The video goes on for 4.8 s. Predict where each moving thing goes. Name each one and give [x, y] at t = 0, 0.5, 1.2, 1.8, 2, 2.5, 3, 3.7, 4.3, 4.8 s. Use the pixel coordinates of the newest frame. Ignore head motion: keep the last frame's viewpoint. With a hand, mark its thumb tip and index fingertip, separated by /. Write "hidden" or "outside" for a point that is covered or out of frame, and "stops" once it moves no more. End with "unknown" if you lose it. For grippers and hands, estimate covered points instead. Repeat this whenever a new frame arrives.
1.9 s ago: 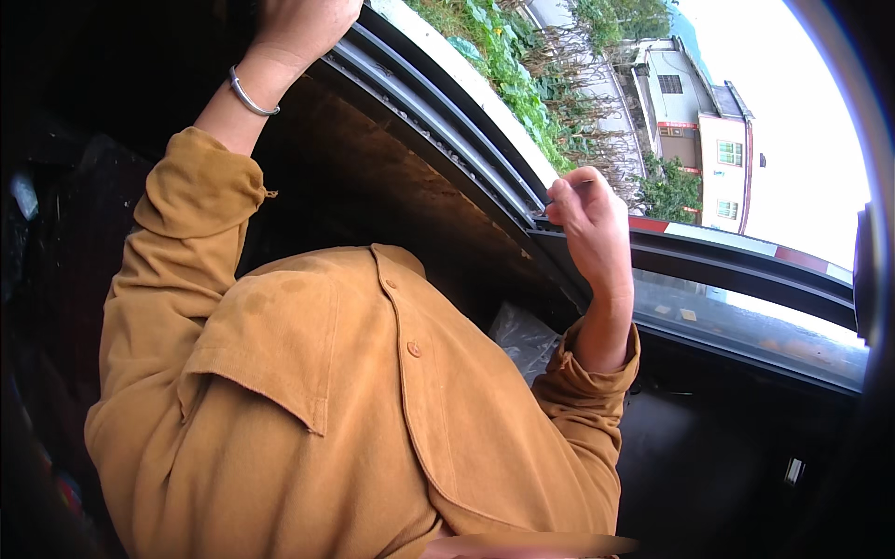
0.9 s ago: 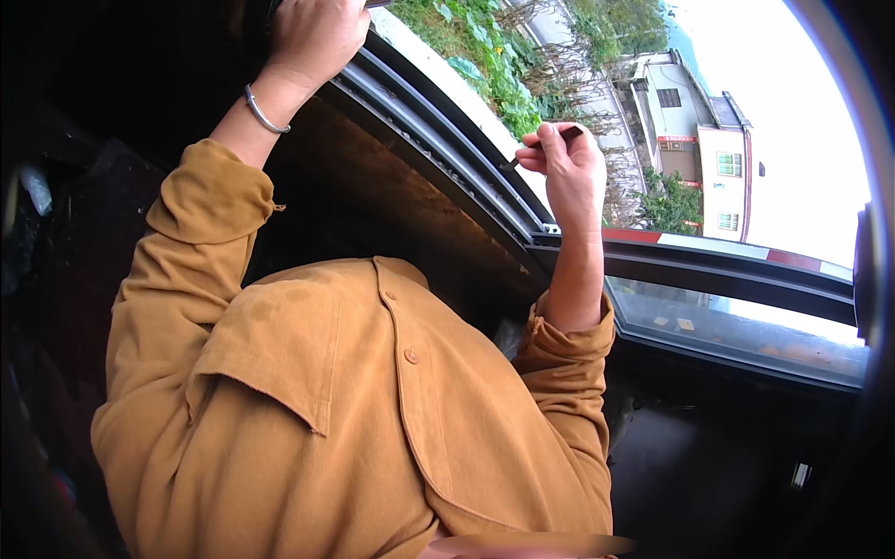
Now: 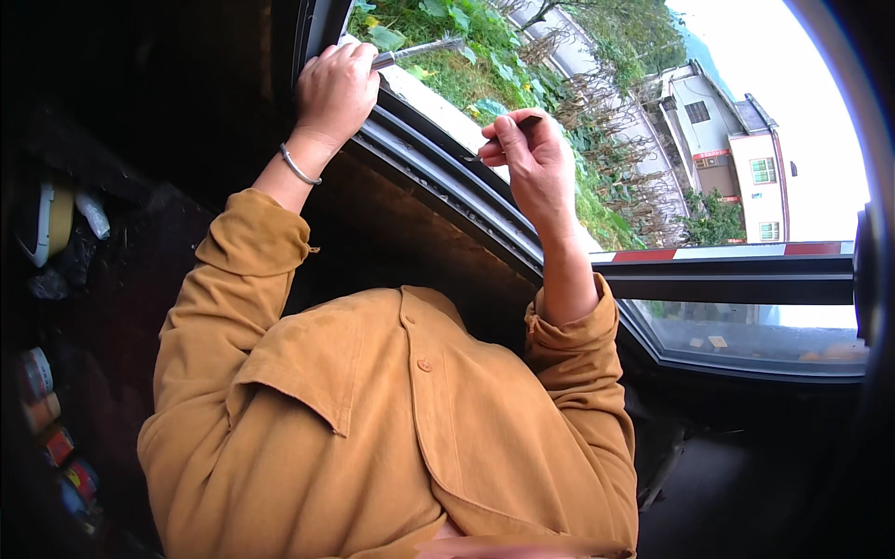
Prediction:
metal-handled wire brush: [392, 57] [406, 50] [485, 167] [495, 162] [490, 159] [464, 169] [623, 250] [606, 223] [616, 238] [581, 195]
flat metal scraper strip: [501, 141] [563, 168] [485, 177] [453, 160] [443, 155] [420, 144] [355, 85] [384, 60] stops
left hand: [371, 66]/[370, 60] [387, 64]/[411, 20] [457, 179]/[495, 122] [483, 183]/[521, 151] [483, 176]/[512, 148] [444, 132]/[476, 131] [385, 70]/[427, 75] [394, 63]/[387, 66] stops
right hand: [503, 122]/[503, 129] [554, 163]/[555, 154] [474, 225]/[467, 198] [472, 252]/[466, 223] [479, 254]/[471, 225] [467, 230]/[454, 206] [603, 243]/[624, 239] [593, 211]/[600, 220] [647, 193]/[629, 218] [567, 153]/[565, 179]

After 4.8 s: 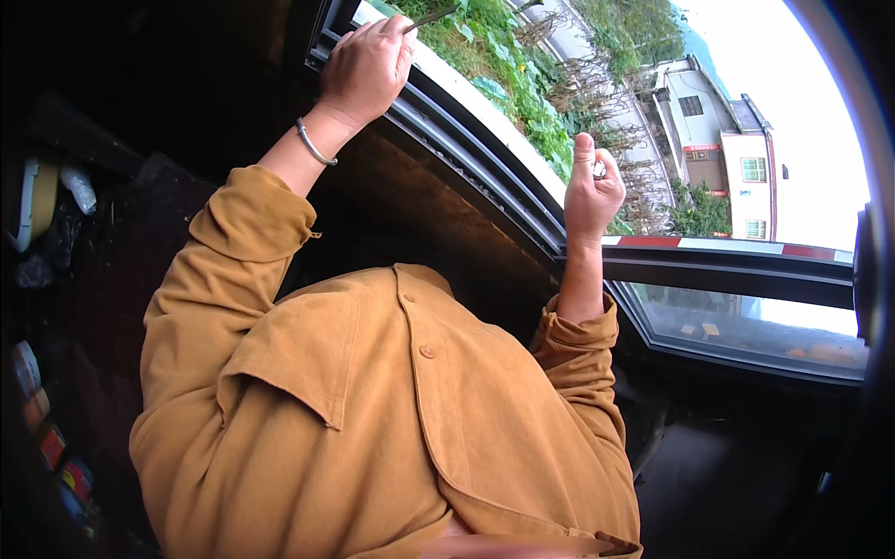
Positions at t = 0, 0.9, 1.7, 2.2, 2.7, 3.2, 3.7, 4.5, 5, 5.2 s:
metal-handled wire brush: [593, 179] [596, 187] [486, 83] [577, 89] [589, 182] [600, 154] [439, 84] [611, 240] [551, 183] [540, 170]
flat metal scraper strip: [411, 27] [387, 14] [378, 26] [380, 29] [383, 28] [376, 22] [370, 30] [365, 24] [363, 29] [361, 32]
left hand: [415, 33]/[406, 30] [392, 22]/[385, 33] [387, 32]/[382, 34] [392, 25]/[394, 20] [396, 28]/[394, 32] [388, 21]/[388, 27] stops
right hand: [583, 136]/[578, 162] [606, 131]/[589, 158] [458, 44]/[459, 75] [643, 46]/[603, 65] [569, 148]/[564, 176] [605, 91]/[580, 126] [416, 61]/[421, 91] [601, 199]/[596, 229] [520, 163]/[525, 192] [511, 135]/[504, 167]

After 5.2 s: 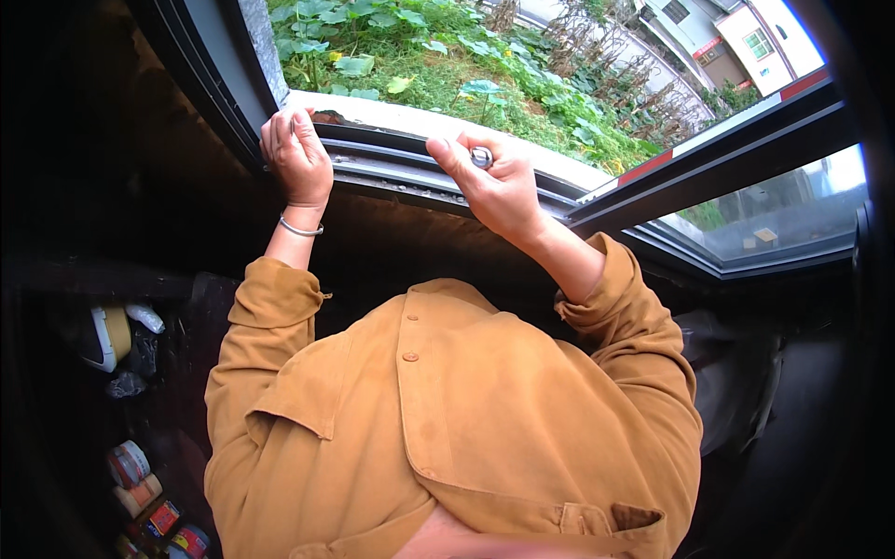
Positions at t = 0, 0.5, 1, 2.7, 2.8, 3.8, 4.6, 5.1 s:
metal-handled wire brush: [478, 159] [498, 160] [349, 121] [354, 116] [343, 128] [497, 117] [341, 111] [309, 79]
flat metal scraper strip: [292, 124] [297, 117] [243, 217] [244, 425] [244, 429] [239, 423] [237, 421] [238, 450]
left hand: [304, 110]/[310, 111] [307, 108]/[313, 111] [255, 191]/[273, 178] [246, 414]/[258, 397] [247, 417]/[258, 399] [240, 410]/[253, 393] [239, 411]/[255, 401] [240, 436]/[253, 425]
right hand: [431, 145]/[447, 173] [446, 103]/[471, 143] [293, 60]/[311, 95] [311, 124]/[337, 138] [303, 131]/[331, 144] [437, 33]/[462, 76] [302, 108]/[332, 121] [269, 49]/[286, 72]

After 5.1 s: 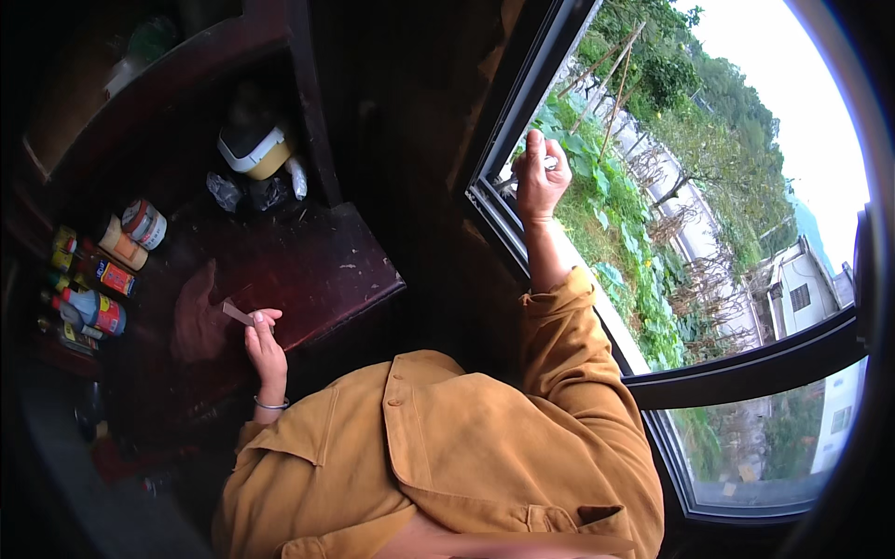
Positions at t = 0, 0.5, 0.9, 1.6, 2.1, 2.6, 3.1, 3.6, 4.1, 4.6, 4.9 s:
metal-handled wire brush: [541, 170] [549, 211] [519, 156] [536, 209] [506, 174] [553, 208] [552, 224] [530, 178] [529, 166] [561, 249] [543, 231]
flat metal scraper strip: [245, 317] [296, 283] [267, 295] [301, 275] [287, 283] [278, 281] [318, 278] [315, 275] [311, 281] [312, 281] [306, 286]
left hand: [259, 312]/[274, 319] [303, 283]/[317, 293] [279, 293]/[295, 299] [313, 276]/[327, 285] [302, 281]/[316, 290] [299, 280]/[313, 289] [330, 276]/[344, 285] [328, 275]/[342, 285] [323, 283]/[337, 291] stops
right hand: [537, 133]/[533, 154] [534, 152]/[535, 179] [508, 124]/[505, 146] [515, 200]/[522, 209] [489, 159]/[495, 183] [556, 143]/[551, 172] [538, 164]/[543, 188] [511, 146]/[513, 172] [517, 137]/[517, 160] [535, 182]/[545, 214] [530, 163]/[532, 188]

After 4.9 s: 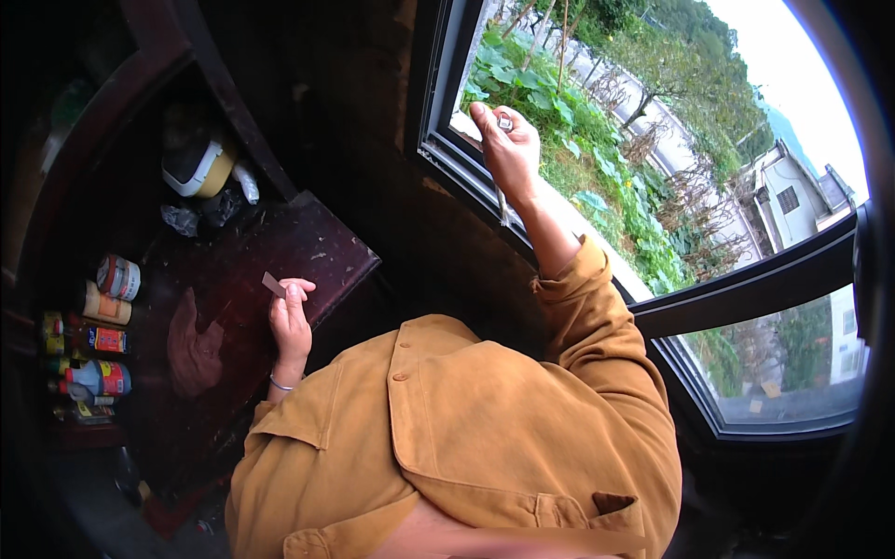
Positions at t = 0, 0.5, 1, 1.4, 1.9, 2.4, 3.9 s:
metal-handled wire brush: [503, 170] [486, 112] [473, 222] [471, 261] [470, 302] [420, 274] [362, 257]
flat metal scraper strip: [280, 289] [253, 301] [347, 248] [386, 241] [458, 273] [454, 284] [487, 177]
left hand: [291, 285]/[307, 290] [265, 297]/[283, 302] [335, 256]/[371, 281] [368, 233]/[409, 275] [450, 278]/[477, 300] [434, 273]/[431, 282] [370, 271]/[350, 263]
right hand: [473, 104]/[481, 129] [464, 79]/[464, 104] [430, 229]/[458, 234] [422, 308]/[446, 302] [434, 364]/[453, 351] [455, 300]/[457, 270] [485, 158]/[484, 175]

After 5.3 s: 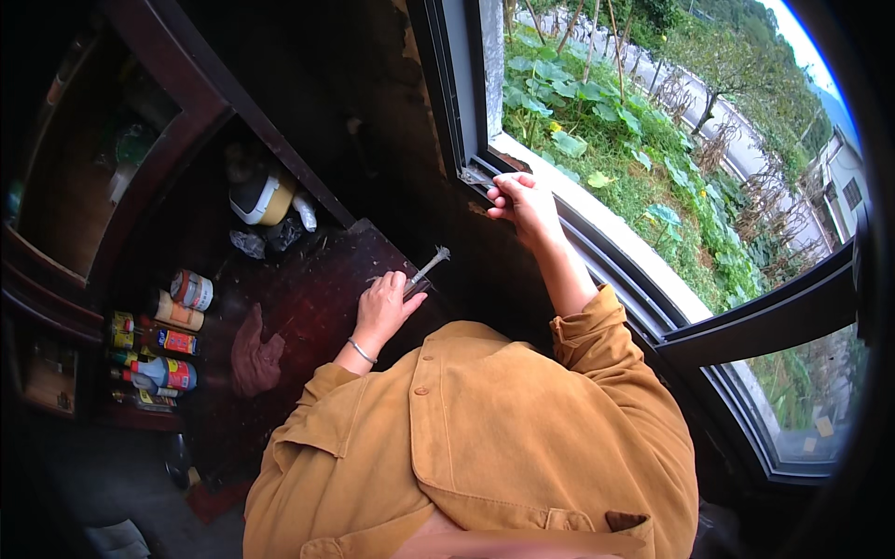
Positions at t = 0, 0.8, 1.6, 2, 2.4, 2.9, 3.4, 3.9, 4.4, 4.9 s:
flat metal scraper strip: [491, 187] [515, 186] [492, 169] [491, 171] [558, 183] [493, 167] [487, 165] [496, 177] [505, 191] [482, 182]
right hand: [500, 176]/[495, 183] [531, 178]/[530, 186] [499, 163]/[496, 170] [500, 165]/[499, 171] [559, 160]/[557, 164] [502, 162]/[505, 166] [496, 164]/[493, 172] [580, 151]/[576, 151] [510, 183]/[510, 192] [488, 173]/[486, 179]

